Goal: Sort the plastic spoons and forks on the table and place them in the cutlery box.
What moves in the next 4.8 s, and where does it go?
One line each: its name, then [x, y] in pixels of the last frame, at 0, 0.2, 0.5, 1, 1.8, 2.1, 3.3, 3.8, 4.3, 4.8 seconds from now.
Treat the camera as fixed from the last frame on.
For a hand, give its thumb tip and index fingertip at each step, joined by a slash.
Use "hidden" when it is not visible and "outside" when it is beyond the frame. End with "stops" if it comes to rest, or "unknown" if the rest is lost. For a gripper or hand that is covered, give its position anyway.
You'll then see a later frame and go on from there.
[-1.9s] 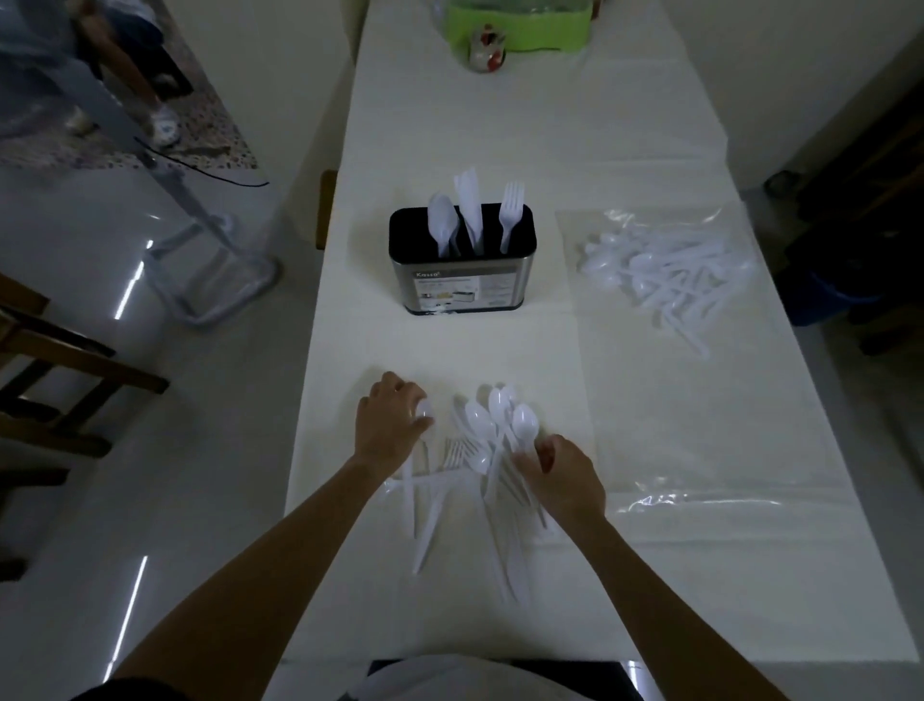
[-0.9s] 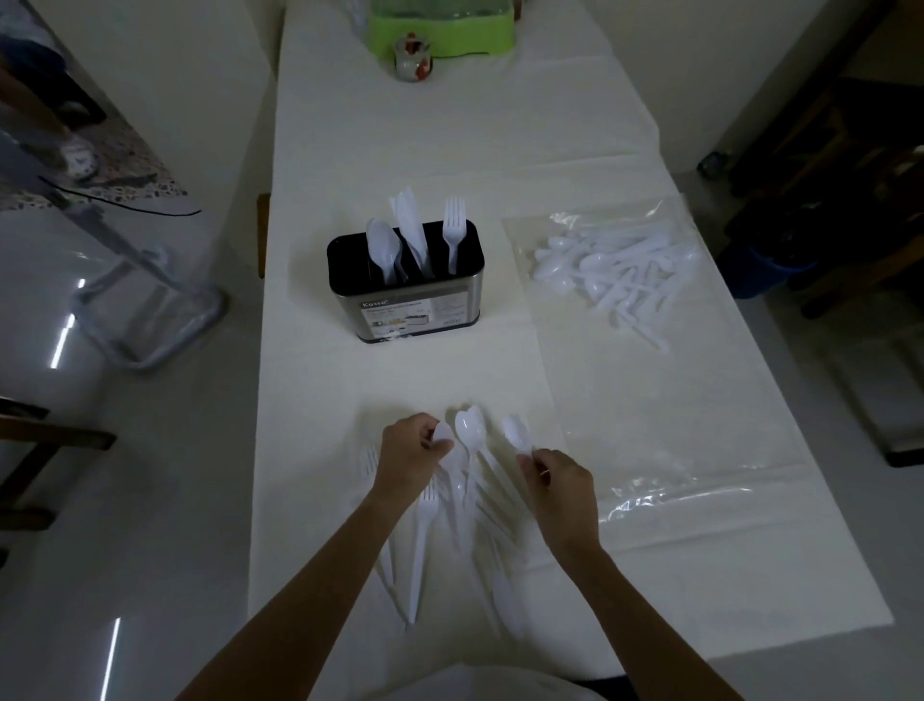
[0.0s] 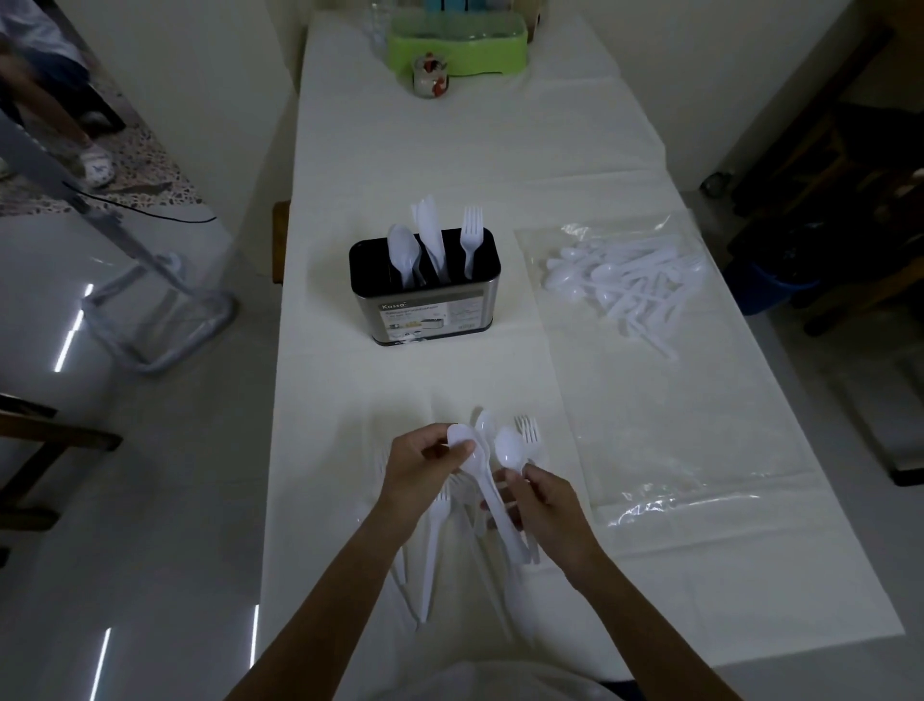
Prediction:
white plastic spoons: [505, 487] [508, 499] [528, 503] [558, 513] [490, 492] [472, 500] [485, 500] [482, 524] [497, 515] [506, 476]
white plastic spoon: [485, 438] [485, 438] [485, 438] [489, 465] [479, 475] hidden hidden hidden hidden hidden
white plastic spoon: [396, 575] [396, 575] [396, 575] [396, 575] [396, 575] [396, 575] [378, 559] [470, 507] hidden hidden
left hand: [469, 448]/[473, 434] [483, 451]/[486, 441] [505, 432]/[501, 419] [487, 430]/[482, 423] [463, 448]/[455, 440] [448, 450]/[460, 433] [365, 512]/[357, 515] [452, 453]/[445, 447] [475, 458]/[480, 432] [484, 416]/[490, 395]
right hand: [508, 469]/[499, 490] [512, 477]/[484, 500] [523, 498]/[509, 520] [549, 505]/[537, 519] [480, 478]/[462, 497] [457, 486]/[452, 506] [470, 475]/[464, 495] [470, 489]/[460, 510] [484, 482]/[465, 505] [483, 464]/[505, 476]

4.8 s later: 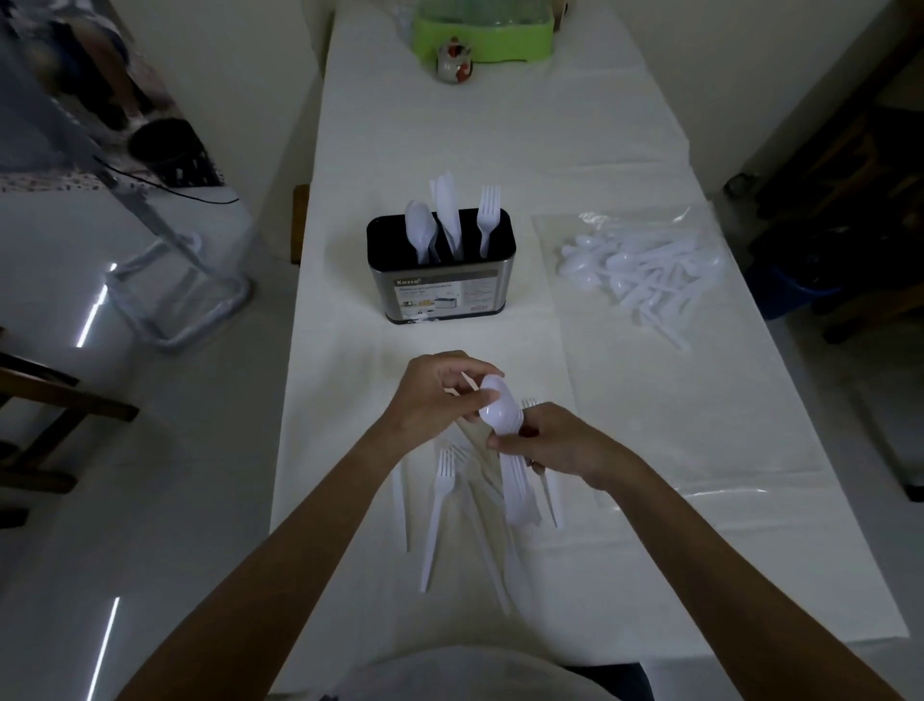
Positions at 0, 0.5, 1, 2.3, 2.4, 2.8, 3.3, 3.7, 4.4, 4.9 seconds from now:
white plastic spoons: [511, 451] [469, 202] [419, 221] [420, 242] stops
white plastic knives: [470, 455] [470, 455] [470, 455] [481, 470] [481, 467] [515, 453] [524, 504] [493, 551] [499, 440] [525, 478]
white plastic knife: [487, 549] [487, 549] [487, 549] [487, 549] [487, 549] [483, 561] [464, 539] [413, 484] [457, 469] [494, 475]
white plastic knife: [513, 555] [513, 555] [513, 555] [513, 555] [513, 555] [513, 555] [513, 555] [513, 555] [473, 441] [521, 472]
left hand: [492, 392]/[500, 372] [367, 224]/[361, 224] [363, 241]/[388, 243] [467, 497]/[460, 499] [478, 506]/[464, 516] [470, 497]/[458, 524] [456, 492]/[447, 519] [394, 482]/[399, 495] [435, 453]/[441, 456] [485, 457]/[487, 457]
right hand: [489, 439]/[510, 452] [455, 196]/[457, 204] [408, 242]/[423, 239] [493, 487]/[503, 489] [496, 486]/[507, 488] [537, 482]/[545, 486] [548, 523]/[542, 524] [522, 540]/[504, 531] [487, 468]/[471, 470] [519, 487]/[485, 509]

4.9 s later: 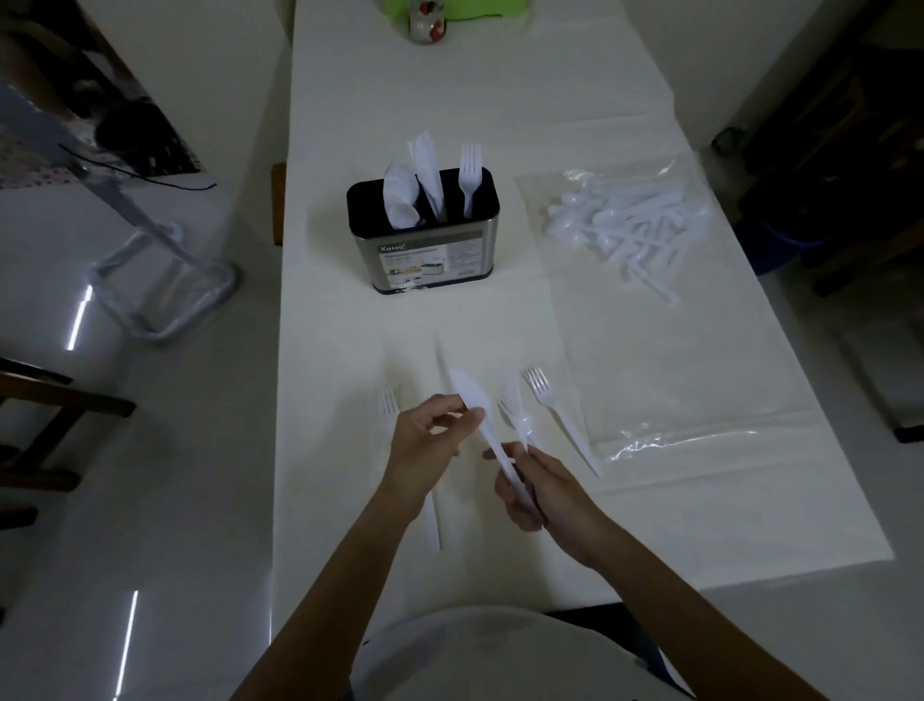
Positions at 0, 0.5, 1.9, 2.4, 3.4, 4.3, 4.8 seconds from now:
white plastic knives: [520, 431] [498, 423] [488, 101] [429, 175] stops
white plastic knife: [491, 437] [491, 417] hidden hidden hidden hidden hidden
white plastic fork: [393, 434] [393, 434] [393, 434] [393, 434] [401, 450] [432, 473] [496, 440]
white plastic fork: [432, 499] [432, 499] [432, 499] [432, 499] [432, 499] [436, 479] [497, 446]
white plastic fork: [525, 438] [525, 438] [525, 438] [525, 438] [525, 438] [544, 428] [513, 435]
white plastic fork: [560, 419] [560, 419] [560, 419] [560, 419] [568, 416] [549, 434] [507, 441]
left hand: [479, 413]/[481, 413] [486, 397]/[483, 349] [344, 192]/[332, 176] [353, 228]/[340, 206] [397, 414]/[387, 411] [431, 437]/[417, 425] [486, 404]/[487, 391]
right hand: [514, 441]/[482, 464] [497, 449]/[511, 482] [471, 107]/[469, 123] [432, 201]/[439, 207] [565, 422]/[569, 429] [545, 445]/[558, 444] [510, 435]/[512, 453]

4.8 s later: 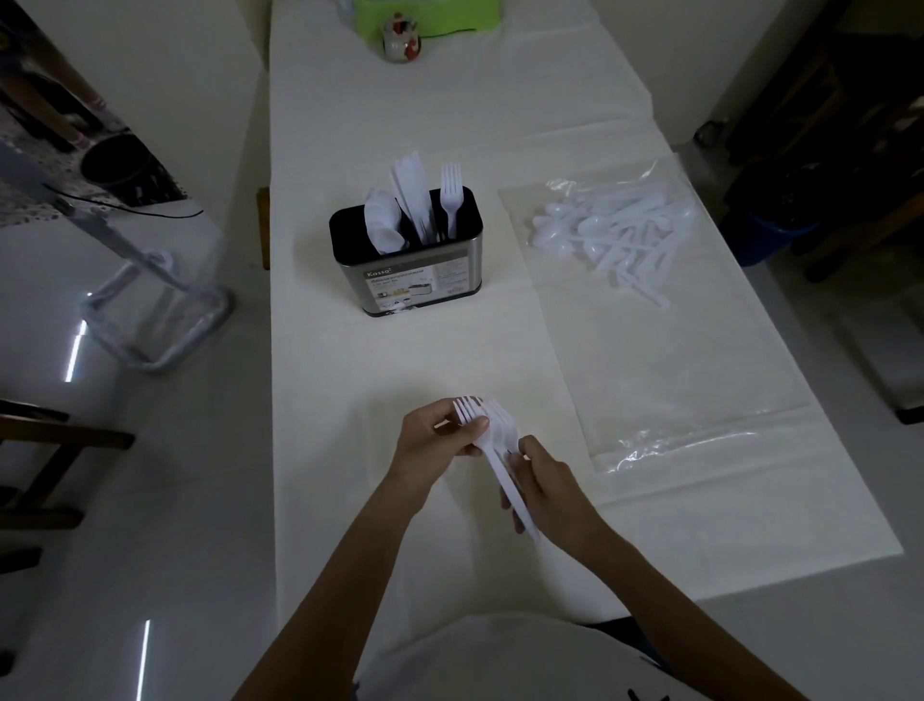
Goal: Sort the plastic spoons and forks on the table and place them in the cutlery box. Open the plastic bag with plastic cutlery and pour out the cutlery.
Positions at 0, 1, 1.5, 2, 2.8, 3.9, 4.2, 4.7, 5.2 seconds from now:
white plastic fork: [505, 463] [503, 468] [497, 455] [501, 448] [500, 141] [454, 199] stops
left hand: [482, 425]/[482, 411] [495, 418]/[498, 393] [485, 392]/[492, 382] [498, 383]/[503, 380] [328, 212]/[318, 199] [335, 232]/[329, 220] [396, 307]/[365, 289] [604, 387]/[563, 371] [605, 398]/[575, 414]
right hand: [509, 454]/[512, 472] [491, 486]/[495, 509] [497, 470]/[493, 511] [488, 446]/[505, 462] [490, 147]/[503, 166] [457, 204]/[465, 177] [553, 275]/[569, 241] [772, 370]/[803, 346] [779, 369]/[779, 373]

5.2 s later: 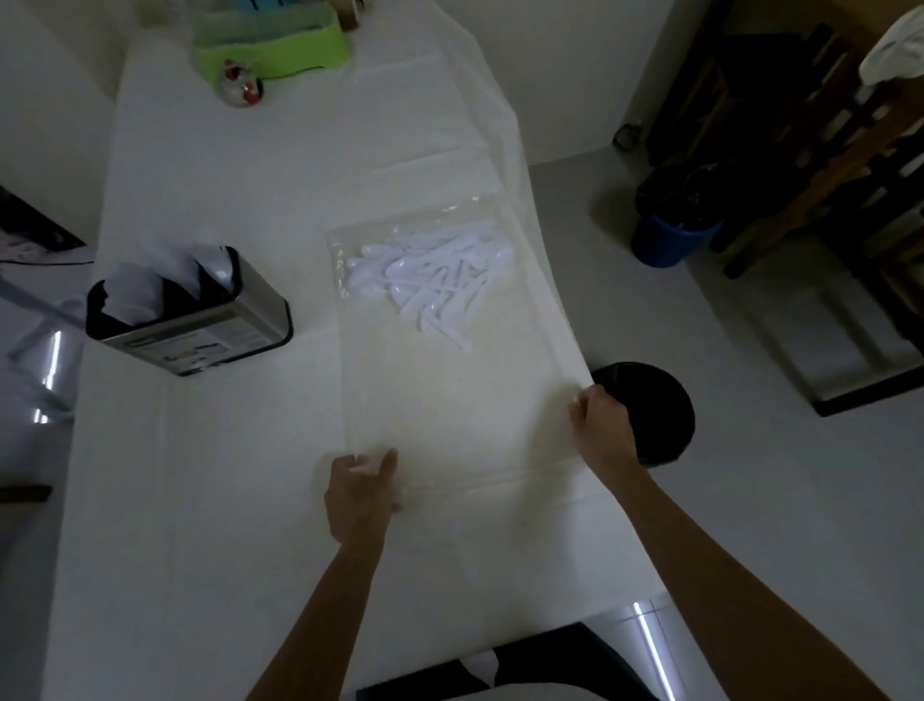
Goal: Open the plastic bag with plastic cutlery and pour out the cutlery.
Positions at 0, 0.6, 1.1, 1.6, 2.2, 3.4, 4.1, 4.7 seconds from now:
clear plastic bag: [450, 347] [387, 393] [380, 398] [360, 405] [376, 432] [439, 401] [470, 417] [462, 437]
pile of white plastic cutlery: [429, 275] [431, 323] [416, 317] [413, 336] [445, 396] [355, 448] [361, 463] [372, 466]
left hand: [390, 448]/[369, 464] [272, 523]/[278, 531] [247, 517]/[246, 517] [223, 527]/[218, 528] [229, 515]/[234, 518] [272, 467]/[290, 476] [282, 465]/[291, 472] [294, 501]/[306, 498]
right hand: [576, 401]/[583, 404] [435, 532]/[441, 543] [433, 366]/[457, 331] [438, 311]/[466, 278] [496, 365]/[511, 375] [524, 308]/[510, 335] [583, 350]/[609, 352] [431, 412]/[443, 396]

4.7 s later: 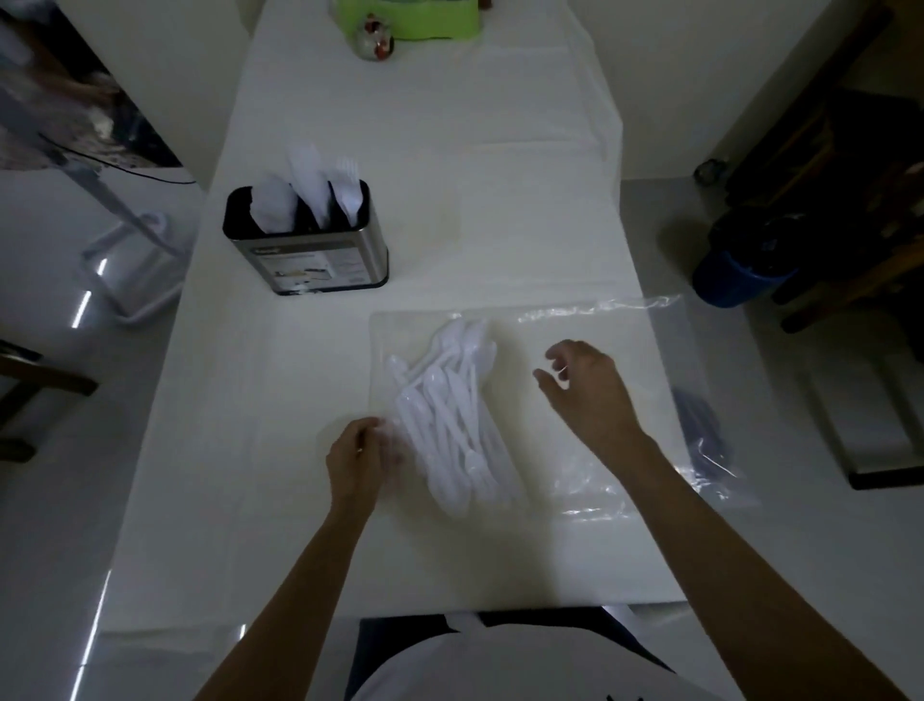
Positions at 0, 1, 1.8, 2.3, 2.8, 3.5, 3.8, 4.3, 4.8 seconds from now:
clear plastic bag: [541, 408] [512, 399] [504, 392] [512, 388] [507, 393] [485, 409] [492, 412] [495, 410] [509, 408]
pile of white plastic cutlery: [450, 415] [430, 392] [458, 396] [456, 399] [410, 397] [325, 397] [312, 403] [320, 398] [324, 399]
left hand: [375, 430]/[385, 430] [392, 421]/[395, 424] [414, 449]/[471, 400] [422, 446]/[486, 405] [409, 451]/[438, 418] [331, 433]/[349, 407] [315, 455]/[336, 411] [332, 417]/[288, 364] [388, 409]/[368, 346]
right hand: [527, 373]/[539, 362] [452, 414]/[457, 434] [484, 409]/[491, 437] [484, 405]/[491, 427] [465, 409]/[474, 429] [432, 421]/[449, 427] [441, 418]/[458, 426] [444, 418]/[460, 428] [453, 416]/[466, 428]

